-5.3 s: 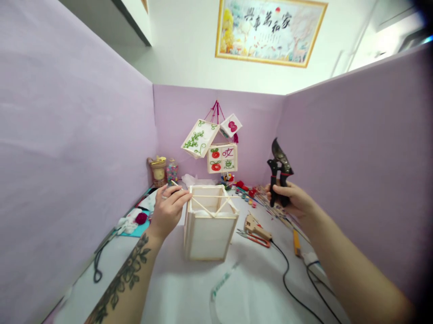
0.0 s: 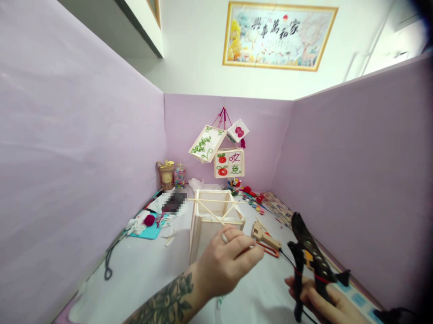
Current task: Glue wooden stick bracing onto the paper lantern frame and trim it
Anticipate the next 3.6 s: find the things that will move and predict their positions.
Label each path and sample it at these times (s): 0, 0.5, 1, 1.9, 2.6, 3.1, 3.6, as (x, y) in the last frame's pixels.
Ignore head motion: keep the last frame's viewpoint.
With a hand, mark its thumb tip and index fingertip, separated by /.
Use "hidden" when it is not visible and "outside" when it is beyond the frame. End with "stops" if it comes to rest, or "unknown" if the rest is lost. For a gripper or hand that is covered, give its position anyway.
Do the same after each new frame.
black pruning shears: hidden hidden (279, 209) (256, 204) (249, 202) (268, 205) (274, 263)
thin wooden stick: (212, 214) (213, 214) (211, 215) (210, 214) (208, 213) (217, 189) (261, 211)
left hand: (253, 256)/(265, 252) (254, 257)/(263, 254) (252, 256)/(262, 254) (254, 255)/(263, 254) (254, 258)/(262, 256) (226, 257)/(228, 240) (232, 233)/(234, 241)

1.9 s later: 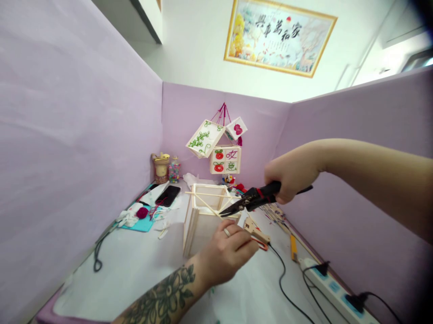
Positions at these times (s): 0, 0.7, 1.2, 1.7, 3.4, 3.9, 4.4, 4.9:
black pruning shears: (256, 199) (250, 196) (265, 200) (263, 254) (261, 218) hidden hidden hidden
thin wooden stick: (208, 207) (207, 206) (217, 183) (258, 206) hidden hidden hidden hidden
left hand: (251, 247)/(259, 246) (251, 250)/(259, 248) (227, 249)/(229, 232) (230, 226)/(231, 234) unknown
right hand: (283, 203)/(288, 197) (275, 201)/(280, 195) (291, 220)/(296, 219) (277, 286)/(274, 282) (268, 230)/(270, 225) unknown

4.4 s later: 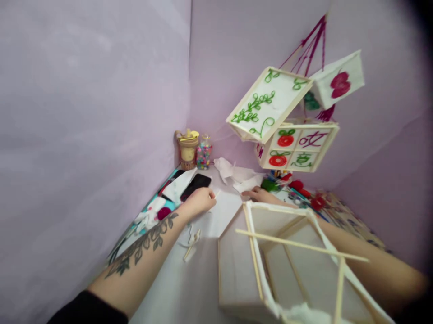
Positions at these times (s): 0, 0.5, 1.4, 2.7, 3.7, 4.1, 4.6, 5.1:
thin wooden stick: hidden hidden (316, 274) (264, 261) (315, 313) (286, 277) (269, 257) (277, 268)
left hand: (212, 202)/(213, 202) (220, 203)/(221, 201) (252, 295)/(266, 299) (265, 309)/outside outside/(276, 270) outside/(273, 268) (249, 313)/(239, 245) outside/(259, 243)

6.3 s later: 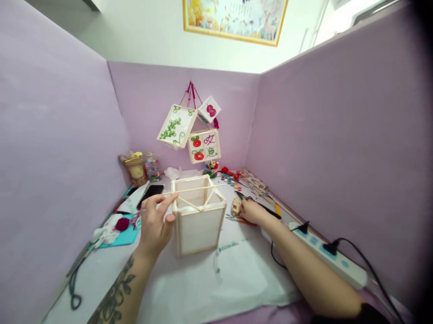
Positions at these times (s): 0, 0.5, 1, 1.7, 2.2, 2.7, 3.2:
beige hot glue gun: (237, 207) (264, 191) (235, 216) (231, 217) (231, 222) (230, 224) (232, 228)
right hand: (240, 213)/(241, 209) (259, 197)/(252, 198) (223, 227)/(225, 232) (219, 229)/(223, 236) (219, 232)/(221, 234) (219, 234)/(221, 236) (220, 238)/(224, 243)

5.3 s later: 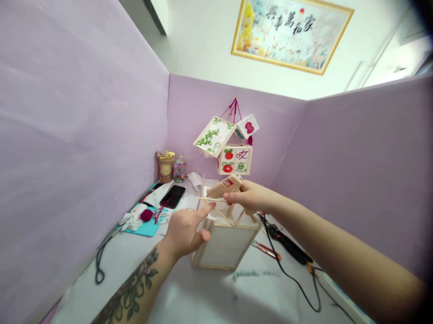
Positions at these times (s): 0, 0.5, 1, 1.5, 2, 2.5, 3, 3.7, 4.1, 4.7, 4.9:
beige hot glue gun: hidden (224, 190) (224, 189) (224, 189) (226, 186) (241, 182) (290, 191) (281, 225) stops
thin wooden stick: (224, 217) (224, 215) (225, 214) (227, 215) (226, 214) (227, 215) (232, 215) (245, 214) (244, 216) (257, 218) (256, 217)
left hand: (210, 237)/(212, 205) (211, 237)/(211, 207) (211, 237)/(211, 207) (212, 236)/(211, 207) (212, 235)/(212, 206) (212, 232)/(212, 205) (211, 235)/(212, 202) (208, 235)/(210, 201) (209, 231)/(210, 202) (219, 246)/(220, 208) (217, 240)/(216, 203)

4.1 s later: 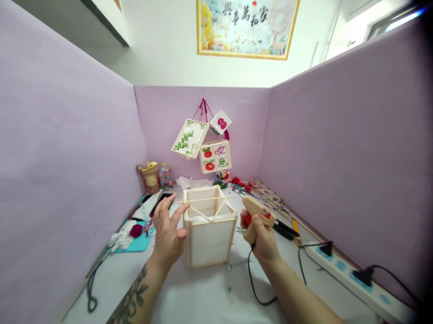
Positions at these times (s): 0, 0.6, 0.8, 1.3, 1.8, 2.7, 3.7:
beige hot glue gun: (258, 214) (257, 212) (256, 212) (259, 213) (260, 221) (237, 216) (250, 208)
paper lantern frame: (209, 229) (209, 229) (209, 229) (209, 229) (200, 225) (190, 219) (183, 233)
thin wooden stick: (201, 214) (204, 215) (204, 214) (186, 210) stops
left hand: (185, 234)/(189, 205) (195, 246)/(196, 210) (192, 241)/(191, 205) (188, 236)/(189, 206) (180, 218)/(169, 205) (180, 226)/(161, 201) (151, 205)/(153, 212)
right hand: (253, 215)/(247, 213) (253, 214)/(246, 213) (252, 215)/(244, 214) (258, 217)/(245, 215) (263, 227)/(244, 225) (237, 218)/(222, 214) (242, 210)/(240, 215)

